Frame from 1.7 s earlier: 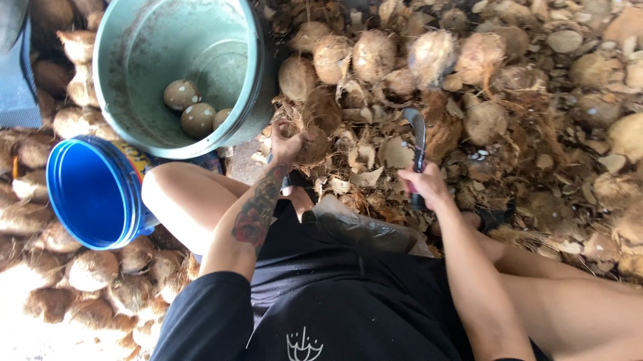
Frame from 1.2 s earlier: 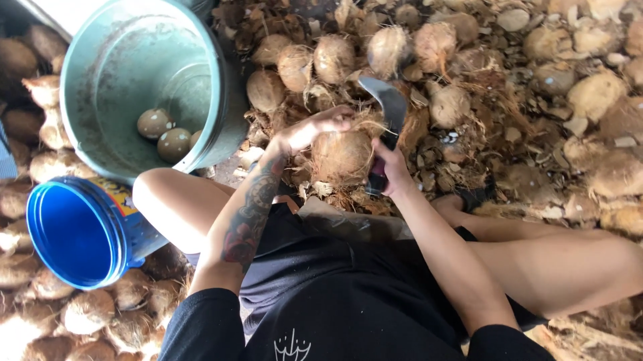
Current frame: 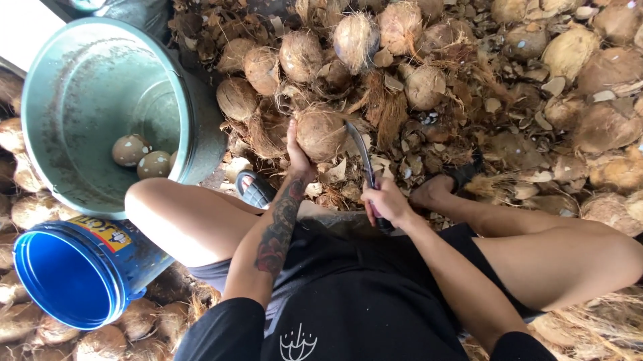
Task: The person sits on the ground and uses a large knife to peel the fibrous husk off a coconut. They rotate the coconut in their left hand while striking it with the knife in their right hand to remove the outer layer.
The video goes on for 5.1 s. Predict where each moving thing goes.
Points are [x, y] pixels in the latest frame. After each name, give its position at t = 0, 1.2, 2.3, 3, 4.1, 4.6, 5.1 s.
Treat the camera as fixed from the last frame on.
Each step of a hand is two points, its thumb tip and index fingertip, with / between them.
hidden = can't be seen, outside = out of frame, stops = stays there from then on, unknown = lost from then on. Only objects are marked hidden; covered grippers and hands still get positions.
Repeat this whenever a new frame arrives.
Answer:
brown fibrous coconut: [320, 133] [320, 147] [347, 152] [360, 170] [349, 155] [350, 173] [345, 155]
large curved knife: [369, 172] [365, 134] hidden hidden hidden [370, 121] [370, 121]
strip of coconut husk: hidden [339, 139] [362, 142] [382, 143] [378, 149] [519, 74] hidden
left hand: [291, 120]/[312, 118] [294, 134]/[318, 135] [329, 122]/[360, 141] [356, 143]/[370, 135] [353, 161]/[355, 116] [333, 176]/[357, 146] [338, 144]/[344, 129]
right hand: [360, 196]/[368, 211] [368, 165]/[381, 151] [408, 90]/[376, 130] [444, 84]/[399, 123] [384, 100]/[379, 98] [548, 37]/[582, 33] [369, 147]/[370, 143]

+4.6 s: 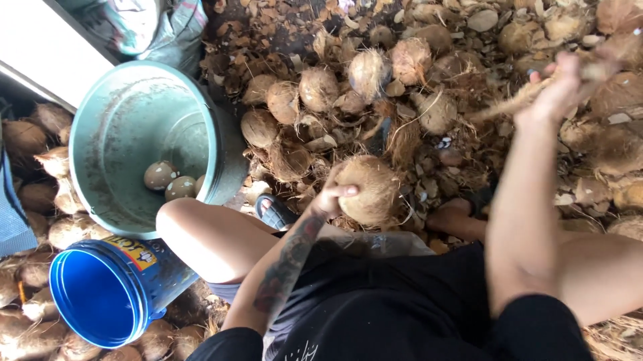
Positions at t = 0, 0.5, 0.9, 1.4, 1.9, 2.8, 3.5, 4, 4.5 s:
brown fibrous coconut: [368, 190] [363, 173] [359, 186] [355, 168] [367, 166] [359, 175] [332, 153] [323, 152] [328, 162]
large curved knife: [383, 140] [383, 140] [383, 140] [383, 140] [383, 140] [383, 140] [381, 158] [382, 148] [367, 191]
small tuft of husk fiber: hidden [410, 164] [463, 132] hidden hidden hidden hidden hidden hidden
left hand: [352, 191]/[375, 164] [356, 162]/[362, 148] [347, 179]/[367, 160] [345, 155]/[349, 147] [364, 160]/[365, 148] [369, 170]/[364, 139] [305, 132]/[326, 128] [294, 137]/[317, 130] [322, 146]/[322, 139]
right hand: [559, 59]/[593, 55] [386, 165]/[387, 161] [454, 123]/[456, 129] [469, 133]/[489, 120] [375, 137]/[375, 138] [372, 148]/[369, 150] [390, 186]/[403, 173] [374, 186]/[374, 182] [373, 230]/[376, 233]

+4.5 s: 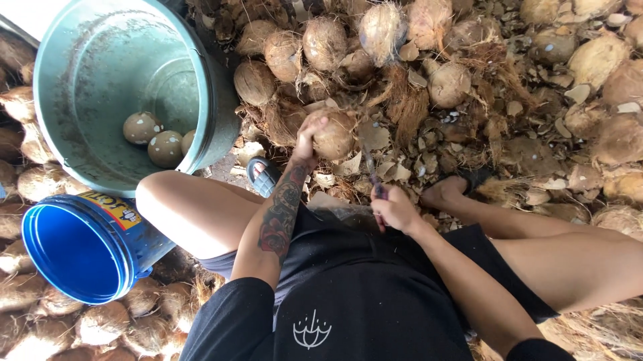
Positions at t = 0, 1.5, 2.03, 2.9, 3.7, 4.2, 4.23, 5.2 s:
large curved knife: [371, 168] [412, 171] [371, 185] [390, 161] [362, 175] [391, 165] [399, 166] [364, 173]
left hand: [327, 117]/[326, 109] [339, 113]/[335, 103] [337, 121]/[334, 108] [322, 122]/[334, 126] [319, 118]/[331, 120] [326, 120]/[329, 110] [327, 121]/[328, 110] [309, 118]/[330, 119]
right hand: [374, 210]/[376, 213] [381, 254]/[386, 215] [362, 221]/[369, 231] [371, 221]/[375, 239] [367, 211]/[374, 209] [369, 238]/[371, 246] [370, 235]/[372, 242] [367, 212]/[373, 219]

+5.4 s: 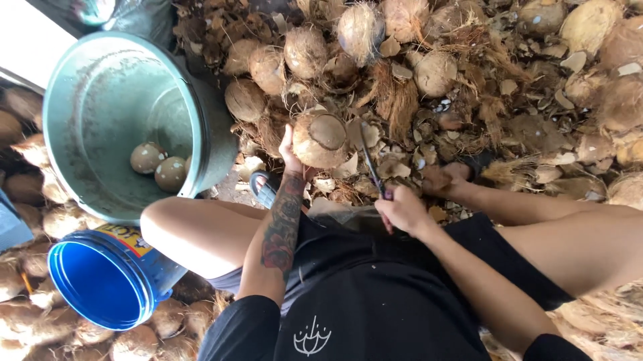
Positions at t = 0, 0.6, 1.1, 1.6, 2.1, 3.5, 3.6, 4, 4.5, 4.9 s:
large curved knife: [372, 168] [370, 177] [366, 174] [460, 231] [438, 144] [450, 218] [350, 158] [458, 143] [366, 180] [394, 175]
left hand: [289, 121]/[313, 113] [297, 130]/[319, 119] [300, 120]/[321, 115] [296, 132]/[314, 126] [294, 132]/[312, 125] [298, 123]/[313, 121] [297, 119]/[313, 114] [303, 120]/[318, 117] stops
right hand: [377, 211]/[385, 226] [374, 217]/[381, 226] [374, 209]/[381, 214] [380, 204]/[381, 208] [382, 202]/[388, 214] [375, 207]/[380, 210] [368, 204]/[379, 210] [382, 199]/[387, 208] [366, 221]/[378, 228] [376, 198]/[383, 207]

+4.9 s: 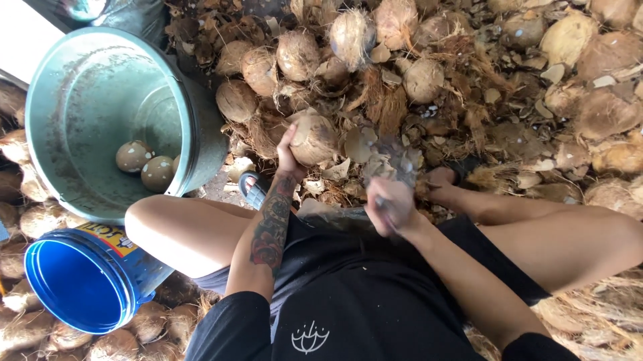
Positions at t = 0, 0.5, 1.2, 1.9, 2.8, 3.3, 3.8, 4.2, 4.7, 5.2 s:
large curved knife: [384, 175] [447, 180] [446, 217] [344, 160] [368, 146] [362, 161] [374, 177] [434, 223] [382, 140] [366, 168]
left hand: [294, 124]/[311, 123] [300, 127]/[316, 127] [292, 119]/[311, 121] [295, 123]/[306, 117] [301, 117]/[317, 121] [279, 114]/[299, 109] [287, 121]/[312, 121] [289, 116]/[312, 120] [289, 114]/[311, 113] [292, 128]/[312, 119]
right hand: [366, 198]/[373, 207] [369, 204]/[372, 209] [360, 198]/[364, 198] [355, 196]/[367, 205] [368, 203]/[372, 210] [368, 205]/[375, 213] [372, 201]/[374, 207] [372, 202]/[372, 208] [370, 201]/[377, 204] [367, 209]/[376, 215]

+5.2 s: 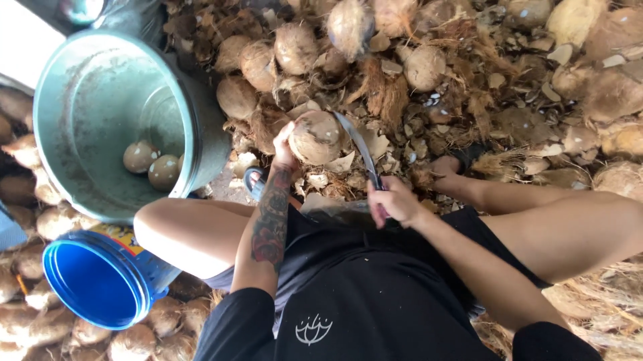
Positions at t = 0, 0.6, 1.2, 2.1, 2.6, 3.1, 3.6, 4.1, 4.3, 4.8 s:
brown fibrous coconut: [315, 137] [303, 126] [316, 137] [303, 133] [308, 135] stops
large curved knife: [366, 160] [352, 160] [431, 221] [366, 163] [350, 169] [356, 173] [464, 202] [391, 130] [368, 172] [467, 190]
left hand: [291, 123]/[312, 113] [275, 107]/[304, 98] [296, 119]/[314, 123] [274, 115]/[302, 105] [286, 126]/[301, 117] [289, 122]/[313, 119] [277, 123]/[301, 122] [279, 116]/[304, 118] [285, 124]/[309, 123] [280, 121]/[304, 122]
right hand: [369, 201]/[378, 208] [354, 190]/[358, 191] [359, 201]/[366, 198] [367, 204]/[372, 211] [354, 206]/[365, 216] [356, 199]/[364, 191] [366, 196]/[369, 199] [371, 179]/[382, 203] [364, 189]/[378, 198] [372, 198]/[376, 203]

